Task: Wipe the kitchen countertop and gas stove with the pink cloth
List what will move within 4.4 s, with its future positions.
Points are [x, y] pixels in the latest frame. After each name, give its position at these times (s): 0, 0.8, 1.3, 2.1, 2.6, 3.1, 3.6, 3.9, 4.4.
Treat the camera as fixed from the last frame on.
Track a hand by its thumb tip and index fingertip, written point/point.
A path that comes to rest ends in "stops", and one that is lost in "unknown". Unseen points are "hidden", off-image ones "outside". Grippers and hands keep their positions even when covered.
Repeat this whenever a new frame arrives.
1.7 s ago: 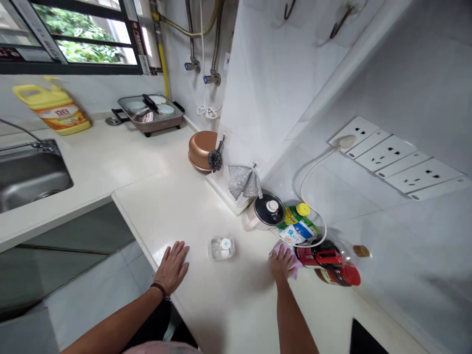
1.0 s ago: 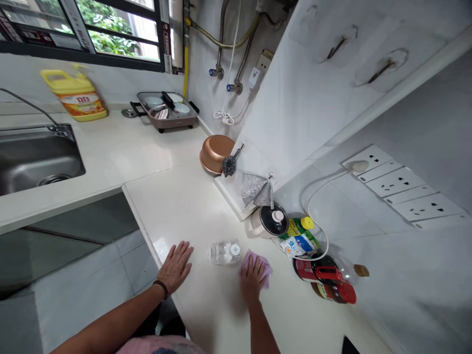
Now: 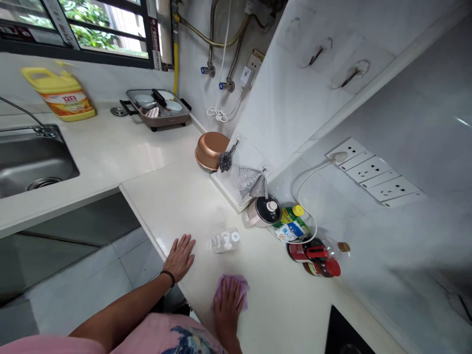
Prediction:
pink cloth: [231, 293] [260, 250] [227, 273] [251, 353] [209, 284] outside outside [233, 304] [221, 269]
clear plastic bottle with white cap: [225, 241] [225, 241] [225, 241] [225, 241] [225, 241] [225, 241] [237, 251] [258, 269] [258, 269]
left hand: [191, 255]/[194, 241] [190, 256]/[194, 242] [191, 256]/[195, 242] [192, 258]/[196, 243] [191, 258]/[196, 242] [194, 258]/[198, 241] [225, 260]/[227, 237] [225, 272]/[231, 252] [211, 285]/[222, 269]
right hand: [217, 296]/[223, 279] [251, 247]/[257, 240] [214, 274]/[221, 261] [241, 336]/[254, 330] [194, 292]/[201, 273] [255, 352]/[266, 343] [252, 339]/[262, 334] [227, 298]/[232, 287] [245, 336]/[253, 321]

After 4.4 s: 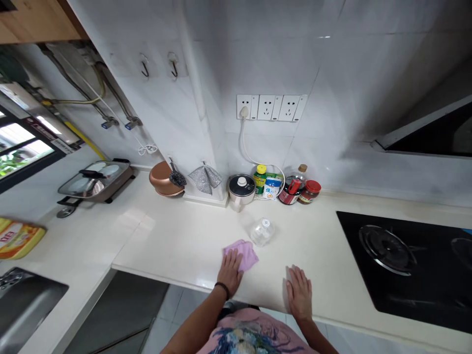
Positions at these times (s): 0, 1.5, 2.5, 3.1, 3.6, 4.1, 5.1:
pink cloth: [240, 256] [229, 220] [218, 216] [205, 244] [201, 244] [205, 215] [217, 245]
left hand: [241, 273]/[242, 256] [232, 228]/[235, 217] [223, 223]/[223, 212] [209, 255]/[210, 239] [206, 254]/[207, 238] [210, 219]/[210, 208] [220, 258]/[224, 242]

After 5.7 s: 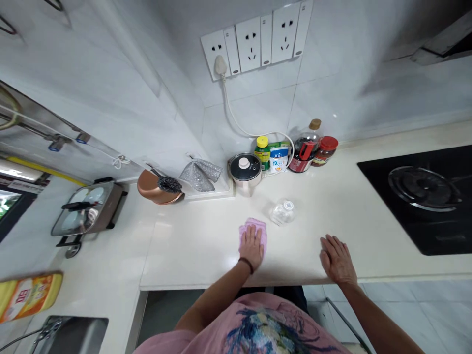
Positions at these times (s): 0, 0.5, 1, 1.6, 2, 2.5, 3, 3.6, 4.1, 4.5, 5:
pink cloth: [253, 235] [211, 261] [203, 247] [210, 219] [202, 262] [195, 214] [190, 219] [179, 262] [246, 248] [281, 254] [187, 265]
left hand: [261, 247]/[258, 229] [216, 270]/[213, 253] [211, 256]/[208, 241] [218, 226]/[213, 214] [208, 270]/[205, 255] [203, 218]/[197, 209] [198, 223]/[192, 215] [187, 261]/[179, 254] [258, 263]/[254, 245] [289, 274]/[290, 254] [196, 268]/[189, 256]

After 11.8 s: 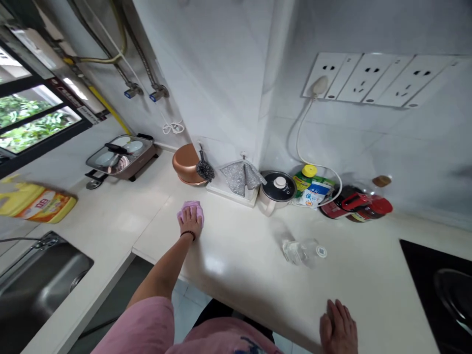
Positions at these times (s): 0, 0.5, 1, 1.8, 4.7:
pink cloth: [190, 213] [231, 238] [271, 276] [175, 240] [170, 245]
clear plastic bottle with white cap: [303, 252] [303, 252] [303, 252] [303, 252] [264, 262]
left hand: [199, 217]/[194, 208] [239, 249]/[238, 235] [275, 301]/[281, 279] [183, 240]/[176, 232] [183, 246]/[174, 236]
right hand: [326, 322]/[331, 303] [327, 321]/[331, 304] [327, 322]/[331, 304] [326, 321]/[331, 303] [262, 266]/[266, 258]

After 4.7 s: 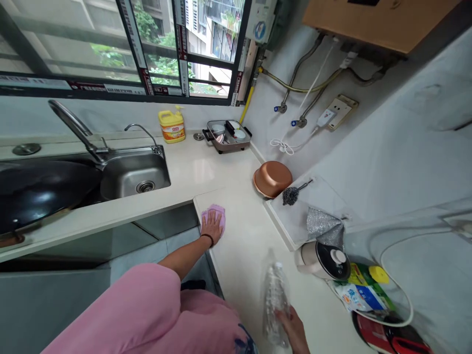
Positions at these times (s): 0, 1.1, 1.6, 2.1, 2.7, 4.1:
pink cloth: [214, 217] [221, 211] [230, 216] [253, 259] hidden [246, 193]
clear plastic bottle with white cap: [277, 305] [294, 312] [303, 338] outside stops
left hand: [221, 227]/[220, 214] [227, 222]/[227, 210] [237, 228]/[236, 215] [256, 280]/[260, 262] unknown
right hand: [280, 308]/[281, 304] [283, 316]/[296, 317] unknown

